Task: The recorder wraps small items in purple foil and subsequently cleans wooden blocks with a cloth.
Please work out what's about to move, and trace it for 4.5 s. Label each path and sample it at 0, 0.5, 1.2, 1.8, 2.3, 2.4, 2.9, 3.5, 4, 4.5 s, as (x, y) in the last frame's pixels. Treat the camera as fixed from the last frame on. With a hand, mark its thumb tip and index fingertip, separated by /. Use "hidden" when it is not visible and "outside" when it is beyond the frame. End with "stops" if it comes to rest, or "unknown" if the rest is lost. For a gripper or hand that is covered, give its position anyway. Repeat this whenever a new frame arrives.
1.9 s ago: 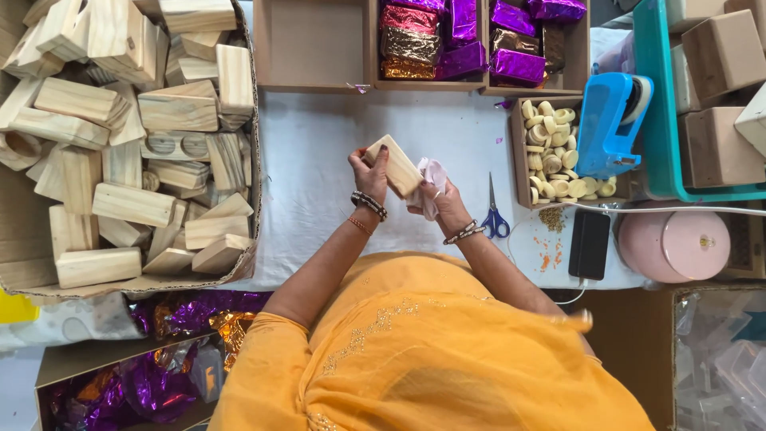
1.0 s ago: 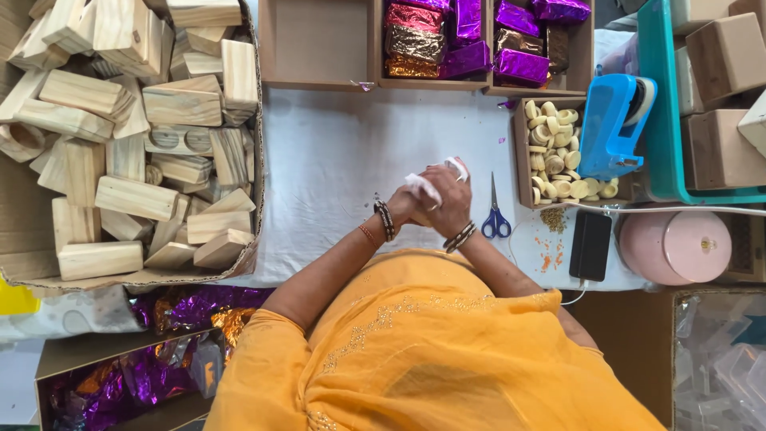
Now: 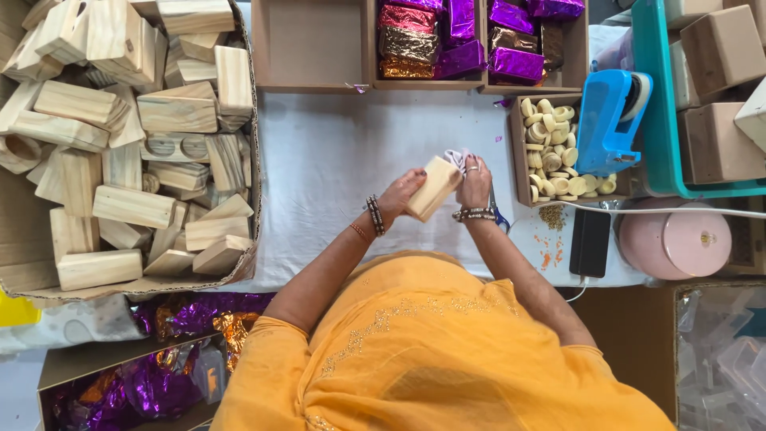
wooden box base with two round recesses: (432, 190) (424, 175) (419, 197) (432, 185) (434, 188) (426, 175) (413, 175) (413, 192) (414, 204) (416, 212)
flat wooden box lid: (433, 187) (427, 172) (419, 193) (430, 181) (434, 183) (426, 170) (414, 170) (416, 187) (417, 199) (423, 206)
pale pink cloth: (456, 162) (455, 171) (440, 162) (467, 150) (449, 146) (456, 159) (446, 160) (419, 183) (451, 162) (454, 165)
left hand: (425, 174)/(430, 171) (401, 161)/(388, 145) (418, 175)/(429, 170) (420, 167)/(432, 169) (421, 172)/(434, 172) (414, 164)/(426, 160) (395, 154)/(389, 147) (411, 182)/(425, 183) (406, 175)/(422, 184) (412, 185)/(421, 194)
right hand: (471, 155)/(460, 155) (437, 182)/(437, 160) (431, 171)/(443, 161) (470, 150)/(469, 151) (466, 139)/(453, 140) (467, 146)/(453, 159) (431, 177)/(431, 162) (392, 217)/(397, 188) (447, 166)/(447, 163) (449, 171)/(447, 168)

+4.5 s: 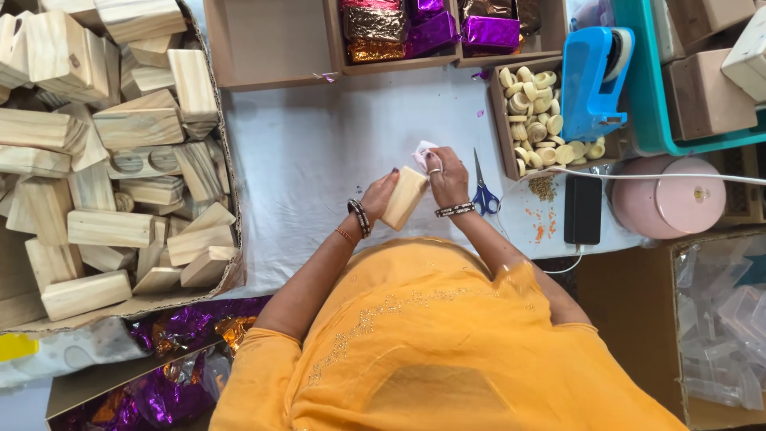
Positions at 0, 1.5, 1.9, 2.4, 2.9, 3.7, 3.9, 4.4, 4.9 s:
wooden box base with two round recesses: (403, 200) (398, 194) (382, 186) (386, 186) (398, 189) (385, 184) (389, 184) (393, 179) (393, 177)
flat wooden box lid: (405, 196) (423, 148) (401, 134) stops
pale pink cloth: (426, 154) (444, 179) stops
small round wooden cup: hidden hidden hidden hidden hidden (542, 155) (542, 158) (476, 146) (389, 189)
left hand: (395, 173)/(407, 181) (396, 165)/(409, 168) (373, 160)/(385, 160) (378, 160)/(390, 161) (390, 159)/(402, 160) (375, 158)/(387, 158) (379, 158)/(391, 158) (382, 153)/(393, 152) (383, 151)/(394, 148)
right hand: (431, 156)/(429, 152) (433, 163)/(445, 127) (535, 156)/(540, 145) (532, 141)/(545, 136) (409, 169)/(414, 157) (542, 153)/(550, 147) (541, 160)/(554, 152) (483, 144)/(489, 138) (393, 184)/(396, 179)

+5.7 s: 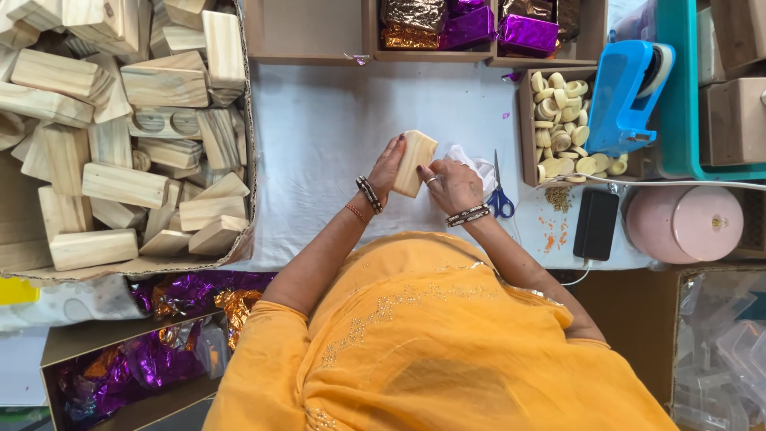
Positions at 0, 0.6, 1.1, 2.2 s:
wooden box base with two round recesses: (412, 168) (402, 167) (396, 166) (399, 162)
flat wooden box lid: (414, 163) (402, 162) (396, 161) (399, 156)
left hand: (404, 138)/(414, 134) (399, 173)/(407, 149) (391, 179)/(388, 152) (377, 164)/(367, 143)
right hand: (420, 169)/(429, 176) (448, 202)/(456, 171) (448, 201)/(455, 169) (464, 195)/(475, 173)

